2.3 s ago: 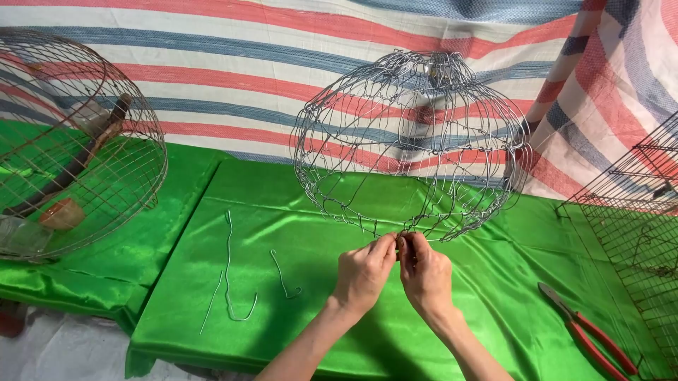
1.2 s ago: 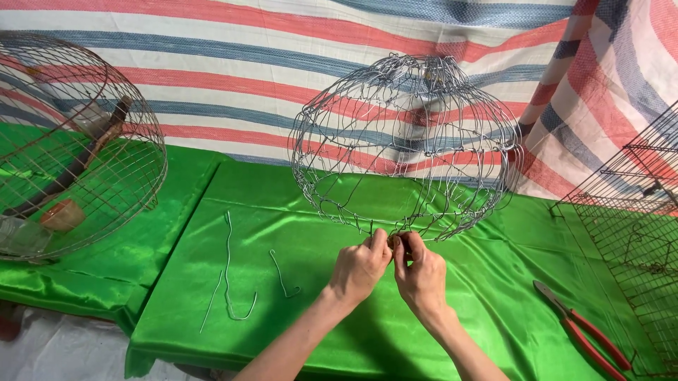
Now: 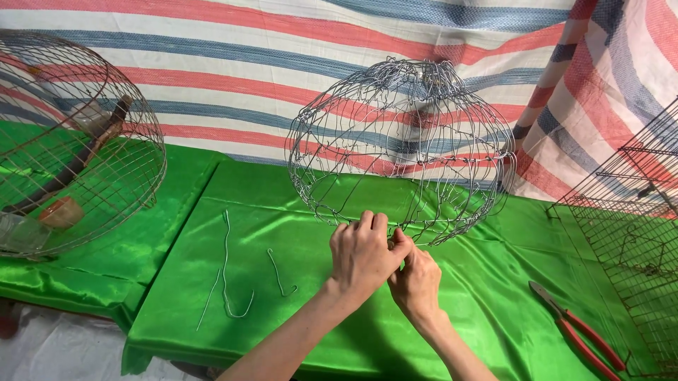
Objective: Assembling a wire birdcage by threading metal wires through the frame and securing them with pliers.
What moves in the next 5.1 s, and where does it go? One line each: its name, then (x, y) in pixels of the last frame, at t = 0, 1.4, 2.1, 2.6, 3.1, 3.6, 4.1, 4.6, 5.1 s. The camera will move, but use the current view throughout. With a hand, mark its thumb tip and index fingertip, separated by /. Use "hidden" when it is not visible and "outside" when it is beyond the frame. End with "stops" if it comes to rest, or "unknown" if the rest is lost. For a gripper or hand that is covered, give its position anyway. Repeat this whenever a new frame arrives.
left hand: (399, 232)/(383, 230) (398, 236)/(380, 237) (388, 235)/(380, 236) (383, 237)/(378, 237) (372, 251)/(371, 227) (360, 255)/(359, 241) (357, 244)/(366, 237) (361, 238)/(367, 228) (353, 230)/(363, 223)
right hand: (395, 258)/(396, 235) (390, 258)/(393, 238) (389, 258)/(391, 246) (388, 259)/(394, 261) (389, 248)/(389, 252) (392, 242)/(387, 245) (391, 258)/(390, 245) (425, 261)/(420, 248) (424, 240)/(412, 231)

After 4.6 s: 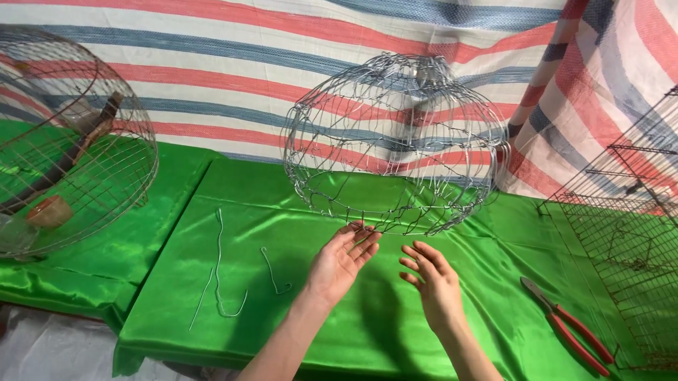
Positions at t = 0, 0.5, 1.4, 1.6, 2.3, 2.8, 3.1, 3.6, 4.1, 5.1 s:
round silver wire birdcage frame: (397, 146) (394, 143) (396, 142) (395, 142) (395, 139) (395, 138) (390, 138) (384, 138) stops
left hand: (355, 235)/(361, 225) (348, 227)/(358, 220) (345, 227)/(349, 217) (344, 228)/(347, 217) (375, 243)/(377, 222) (376, 226)/(385, 219) (372, 226)/(381, 219) (361, 223)/(369, 216) stops
right hand: (418, 257)/(414, 245) (418, 237)/(406, 227) (416, 230)/(410, 223) (416, 229)/(410, 221) (415, 226)/(410, 222) (433, 244)/(429, 235) (417, 248)/(433, 219) (425, 232)/(432, 209) (406, 235)/(404, 222) (409, 228)/(404, 229)

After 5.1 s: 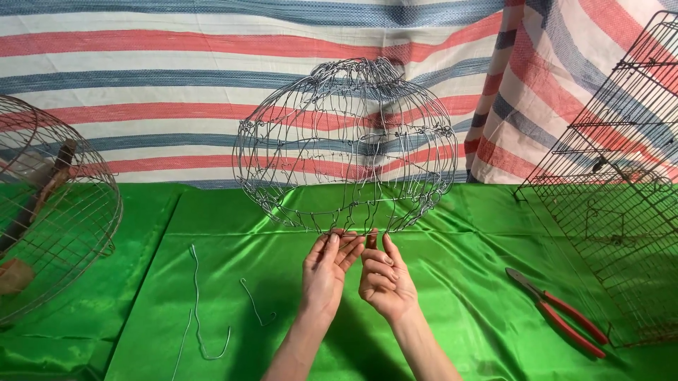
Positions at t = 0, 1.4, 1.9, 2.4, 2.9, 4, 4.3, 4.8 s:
round silver wire birdcage frame: (345, 147) (344, 149) (342, 151) (338, 151) (324, 155) (313, 171) (313, 168) (310, 160)
left hand: (335, 238)/(345, 233) (331, 238)/(338, 232) (330, 241)/(337, 234) (324, 241)/(330, 234) (300, 253)/(306, 244) (296, 273)/(318, 269) (291, 266)/(310, 261) (283, 256)/(301, 251)
right hand: (387, 237)/(381, 239) (381, 238)/(383, 242) (402, 243)/(395, 234) (394, 233)/(390, 224) (376, 245)/(373, 242) (346, 283)/(332, 274) (352, 272)/(343, 260) (357, 255)/(353, 250)

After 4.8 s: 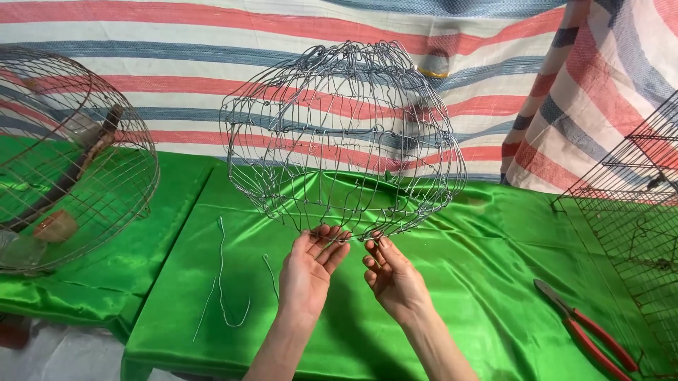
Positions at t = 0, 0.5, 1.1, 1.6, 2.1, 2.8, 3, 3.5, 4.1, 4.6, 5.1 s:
round silver wire birdcage frame: (343, 142) (341, 140) (342, 139) (343, 141) (343, 139) (344, 139) (344, 139) (346, 141) (341, 153) (334, 162) (334, 189)
left hand: (308, 234)/(325, 231) (303, 230)/(318, 227) (302, 230)/(317, 226) (303, 229)/(318, 226) (304, 228)/(320, 224) (305, 228)/(318, 228) (305, 228)/(318, 227) (306, 229)/(320, 227) (300, 242)/(314, 240) (294, 257)/(306, 256) (293, 280)/(311, 277)
right hand: (380, 242)/(376, 237) (374, 238)/(368, 236) (376, 237)/(372, 236) (378, 240)/(366, 233) (361, 238)/(355, 238) (364, 238)/(359, 237) (366, 239)/(359, 237) (364, 242)/(358, 238) (406, 245)/(396, 244) (451, 222)/(449, 211) (390, 260)/(412, 247)

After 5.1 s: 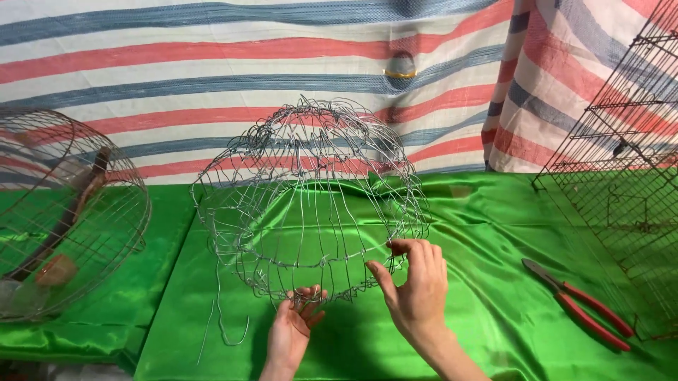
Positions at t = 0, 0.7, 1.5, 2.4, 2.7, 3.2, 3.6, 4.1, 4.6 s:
round silver wire birdcage frame: (312, 201) (313, 207) (310, 177) (312, 151) (311, 150) (303, 151) (300, 150) (300, 149) (305, 149)
left hand: (288, 295)/(305, 290) (289, 297)/(309, 294) (282, 274)/(296, 271) (271, 240)/(288, 234) (273, 238)/(289, 232) (275, 237)/(292, 229) (274, 237)/(292, 230) stops
right hand: (370, 263)/(391, 247) (362, 275)/(381, 266) (408, 270)/(406, 266) (364, 270)/(355, 269) (369, 231)/(366, 225) (343, 211)/(340, 192) (338, 207)/(332, 201) (341, 213)/(336, 194) (363, 298)/(356, 301)

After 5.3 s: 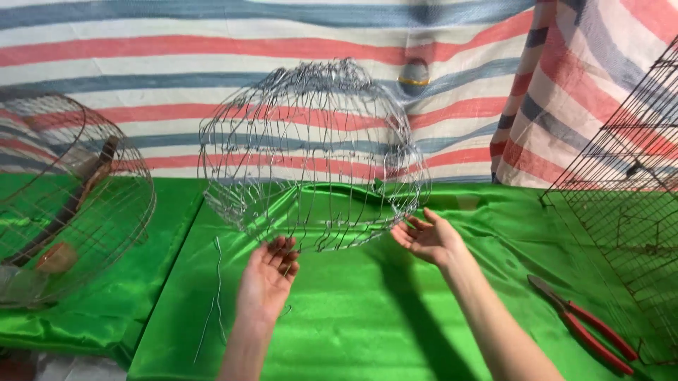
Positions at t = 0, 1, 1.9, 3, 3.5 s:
round silver wire birdcage frame: (315, 157) (272, 178) (285, 226) (272, 159) (312, 185)
left hand: (267, 246)/(281, 239) (231, 283)/(243, 278) (197, 123)/(168, 144) (219, 80)/(210, 56) (306, 84)/(302, 60)
right hand: (424, 209)/(408, 217) (380, 210)/(373, 205) (395, 237)/(371, 246) (389, 184)/(366, 186) (419, 242)/(396, 238)

